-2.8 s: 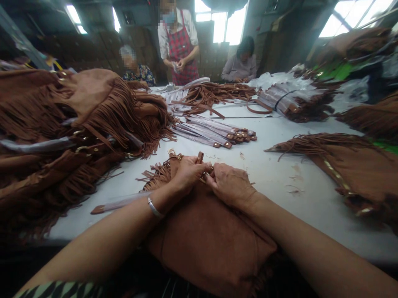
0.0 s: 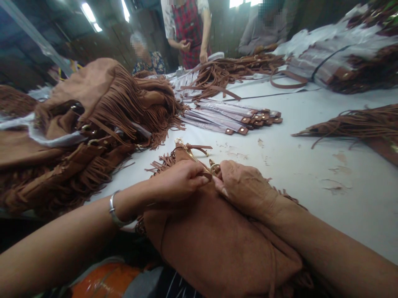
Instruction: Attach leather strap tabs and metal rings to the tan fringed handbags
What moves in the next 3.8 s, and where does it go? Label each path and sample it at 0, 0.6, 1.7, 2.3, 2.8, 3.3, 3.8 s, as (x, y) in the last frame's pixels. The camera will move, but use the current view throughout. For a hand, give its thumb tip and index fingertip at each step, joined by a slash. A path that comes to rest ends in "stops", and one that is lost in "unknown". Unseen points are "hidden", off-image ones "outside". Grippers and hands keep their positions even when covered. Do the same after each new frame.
tan fringed suede handbag: (215, 238) (215, 238) (216, 233) (216, 244) (224, 247) stops
plastic-wrapped leather strap: hidden (128, 194) (144, 198) hidden hidden (153, 225) (154, 216)
left hand: (207, 180)/(206, 186) (202, 181)/(195, 184) (210, 176)/(205, 182) (209, 180)/(200, 188) (211, 185)/(203, 192) (212, 183)/(202, 192) (219, 184)/(210, 191)
right hand: (215, 176)/(224, 175) (216, 178)/(225, 178) (220, 174)/(227, 176) (216, 183)/(224, 179) (218, 181)/(223, 180) (217, 187)/(222, 185) (219, 193)/(221, 186)

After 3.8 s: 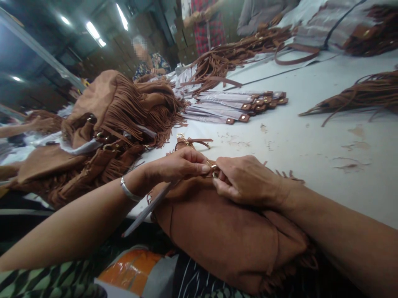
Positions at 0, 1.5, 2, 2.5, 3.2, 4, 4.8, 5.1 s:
tan fringed suede handbag: (221, 228) hidden hidden (211, 209) (210, 211) (213, 211) (213, 216) (213, 214)
plastic-wrapped leather strap: (157, 201) hidden hidden hidden (148, 187) (156, 208) hidden hidden

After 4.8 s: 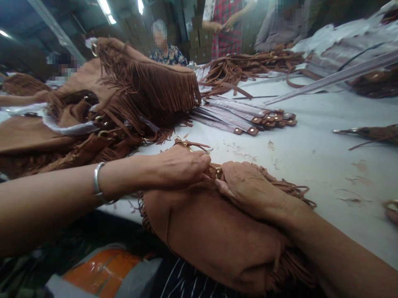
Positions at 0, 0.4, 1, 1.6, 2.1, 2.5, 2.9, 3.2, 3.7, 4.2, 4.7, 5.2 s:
tan fringed suede handbag: (211, 230) (212, 228) (214, 230) (217, 226) (228, 221) (222, 225) (216, 218) (219, 216) (234, 210) (210, 214) stops
plastic-wrapped leather strap: hidden hidden hidden (157, 146) (182, 164) (166, 158) (187, 141) (202, 124) (216, 124) (201, 143) (210, 149) (166, 143)
left hand: (207, 174)/(201, 171) (203, 172)/(210, 169) (207, 175)/(209, 173) (206, 159)/(208, 158) (230, 176)/(234, 164) (205, 161)/(212, 152) (187, 157)/(184, 158) (219, 145)/(216, 146) (203, 115)/(216, 118) (207, 112)/(204, 117) (221, 128)/(214, 139) (149, 40)/(166, 84)
right hand: (218, 177)/(224, 179) (218, 182)/(218, 180) (220, 190)/(212, 185) (223, 184)/(229, 182) (243, 175)/(237, 172) (211, 150)/(221, 167) (239, 144)/(235, 155) (257, 127)/(249, 139) (269, 161)/(294, 175) (242, 136)/(241, 150) (208, 107)/(205, 111) (155, 156)/(164, 161)

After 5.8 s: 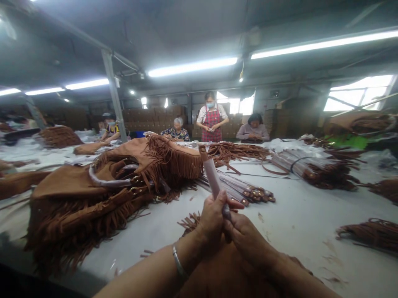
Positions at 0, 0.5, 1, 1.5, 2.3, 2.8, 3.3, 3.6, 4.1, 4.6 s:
tan fringed suede handbag: (227, 269) (227, 269) outside (229, 284) (212, 261) (213, 270) (214, 268) (215, 269) (217, 266) (224, 257)
plastic-wrapped leather strap: (221, 199) (242, 217) (219, 246) (215, 249) (204, 241) (203, 243) (204, 243) (201, 241) (204, 242) (205, 224)
left hand: (222, 187)/(235, 204) (255, 221)/(259, 230) (199, 201)/(206, 211) (205, 203)/(207, 211) (199, 198)/(199, 206) (199, 201)/(199, 208) (201, 203)/(200, 209) (202, 207)/(197, 215) (204, 211)/(203, 216) (209, 196)/(210, 202)
right hand: (217, 217)/(220, 232) (228, 183)/(223, 186) (203, 251)/(196, 237) (210, 206)/(217, 210) (202, 213)/(201, 201) (202, 215)/(206, 209) (202, 217)/(203, 203) (204, 223)/(199, 216) (206, 222)/(200, 203) (211, 212)/(212, 190)

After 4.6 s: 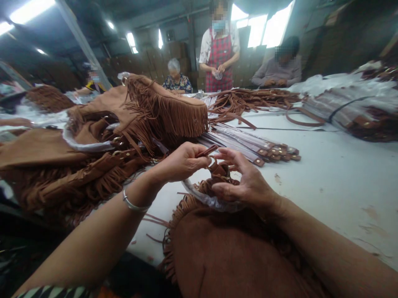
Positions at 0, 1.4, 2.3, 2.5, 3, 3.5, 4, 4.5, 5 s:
tan fringed suede handbag: (233, 252) (246, 268) (241, 265) (241, 268) (244, 272) (245, 275) (247, 285) (244, 280) (249, 290)
plastic-wrapped leather strap: (206, 199) (220, 219) (214, 215) (214, 216) (212, 222) (205, 225) (207, 238) (199, 226) (195, 229)
left hand: (213, 161)/(215, 169) (236, 166)/(222, 170) (221, 166)/(216, 171) (221, 167)/(216, 172) (218, 170)/(214, 175) (203, 167)/(201, 179) (208, 188)/(202, 198) (203, 182)/(203, 192) (196, 182)/(197, 191)
right hand: (216, 183)/(218, 150) (223, 178)/(221, 168) (221, 179)/(219, 175) (220, 181)/(221, 179) (215, 182)/(218, 180) (209, 193)/(213, 188) (207, 195)/(209, 192) (205, 196)/(209, 192) (206, 201)/(208, 198)

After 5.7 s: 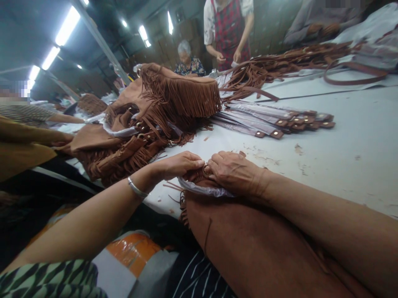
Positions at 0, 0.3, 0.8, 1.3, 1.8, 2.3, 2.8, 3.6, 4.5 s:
tan fringed suede handbag: (255, 242) (256, 241) (255, 240) (255, 243) (256, 245) (254, 238) (254, 241) (250, 223) (247, 223)
plastic-wrapped leather strap: (199, 190) (198, 188) (196, 183) (195, 180) (198, 192) (201, 177) (203, 184) (216, 165) (215, 176)
left hand: (208, 163)/(196, 175) (209, 162)/(195, 173) (211, 167)/(196, 170) (207, 171)/(197, 172) (209, 175)/(196, 183) (215, 162)/(199, 164) (216, 167)/(205, 173) (233, 139)/(223, 146) (226, 151)/(216, 156)
right hand: (210, 173)/(214, 172) (208, 175)/(215, 173) (211, 175)/(213, 173) (209, 174)/(211, 173) (210, 175)/(212, 173) (207, 168)/(217, 164) (216, 169)/(219, 165) (224, 156)/(231, 154) (224, 159)/(231, 159)

